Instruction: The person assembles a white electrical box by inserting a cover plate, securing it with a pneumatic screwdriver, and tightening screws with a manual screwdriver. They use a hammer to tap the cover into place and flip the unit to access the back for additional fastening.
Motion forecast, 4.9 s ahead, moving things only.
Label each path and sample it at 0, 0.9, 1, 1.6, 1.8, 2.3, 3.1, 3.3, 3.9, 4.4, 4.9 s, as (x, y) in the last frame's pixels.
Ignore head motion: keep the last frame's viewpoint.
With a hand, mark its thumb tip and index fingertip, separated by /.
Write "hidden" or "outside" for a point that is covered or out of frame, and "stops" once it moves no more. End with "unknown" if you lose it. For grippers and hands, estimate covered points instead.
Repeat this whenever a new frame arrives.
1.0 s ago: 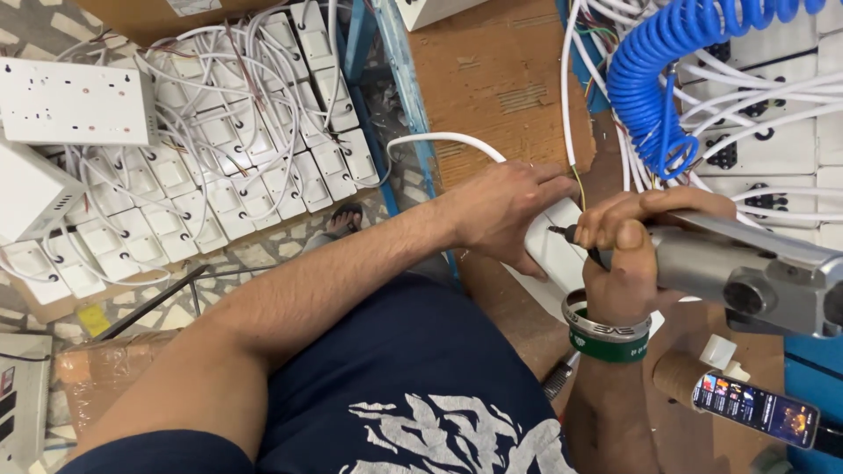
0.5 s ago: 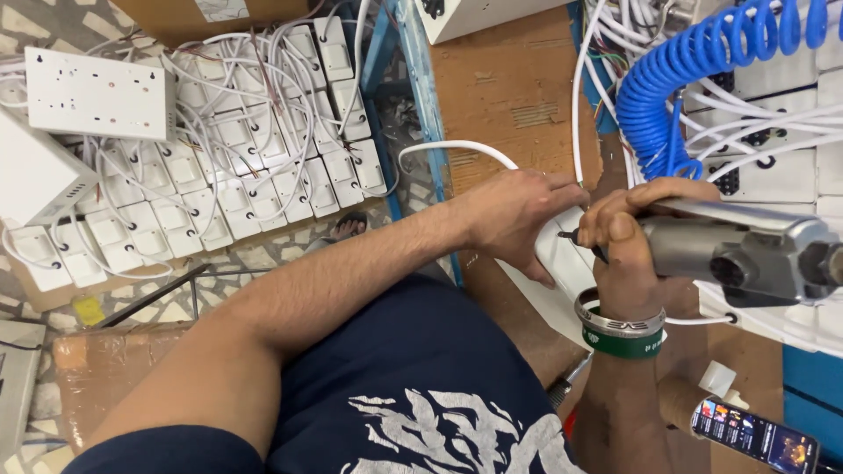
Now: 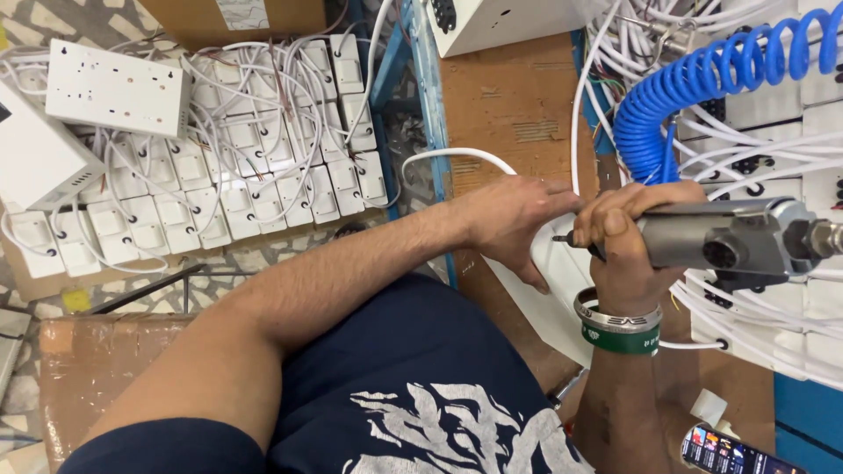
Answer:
white electrical box with cable: (560, 283) (562, 282) (562, 281) (569, 288) (583, 291) (619, 277) (596, 288) (588, 295) (500, 319) (491, 324) (527, 320)
silver pneumatic screwdriver: (698, 240) (695, 246) (695, 246) (793, 309) (791, 397) outside outside outside outside stops
left hand: (538, 284)/(569, 215) (538, 285)/(570, 213) (539, 284)/(570, 213) (537, 281)/(579, 216) (557, 247)/(583, 218) outside/(592, 458) (581, 254)/(578, 194) (598, 246)/(574, 191) (458, 254)/(438, 266) (449, 230)/(438, 259) (483, 186)/(475, 205)
right hand: (611, 210)/(644, 204) (604, 210)/(643, 202) (606, 211)/(643, 205) (688, 235)/(695, 255) outside/(828, 393) outside outside outside (558, 382)/(535, 358) (571, 355)/(528, 345) (528, 368)/(581, 347)

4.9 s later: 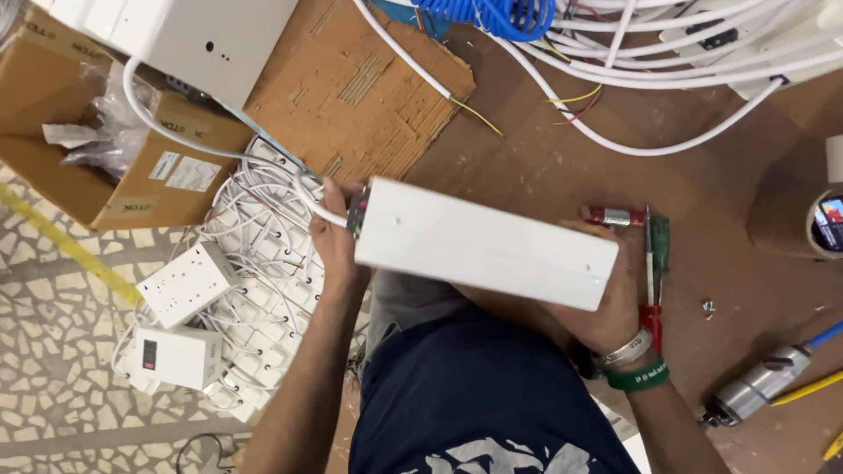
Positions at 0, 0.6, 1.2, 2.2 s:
white electrical box with cable: (485, 248) (458, 223) (481, 226) (588, 286)
left hand: (329, 179)/(362, 186) (327, 183)/(342, 186) (340, 208)/(332, 192) (564, 279)/(584, 157)
right hand: (521, 294)/(577, 226) (525, 284)/(587, 209) (380, 238)/(371, 134) (566, 336)/(650, 255)

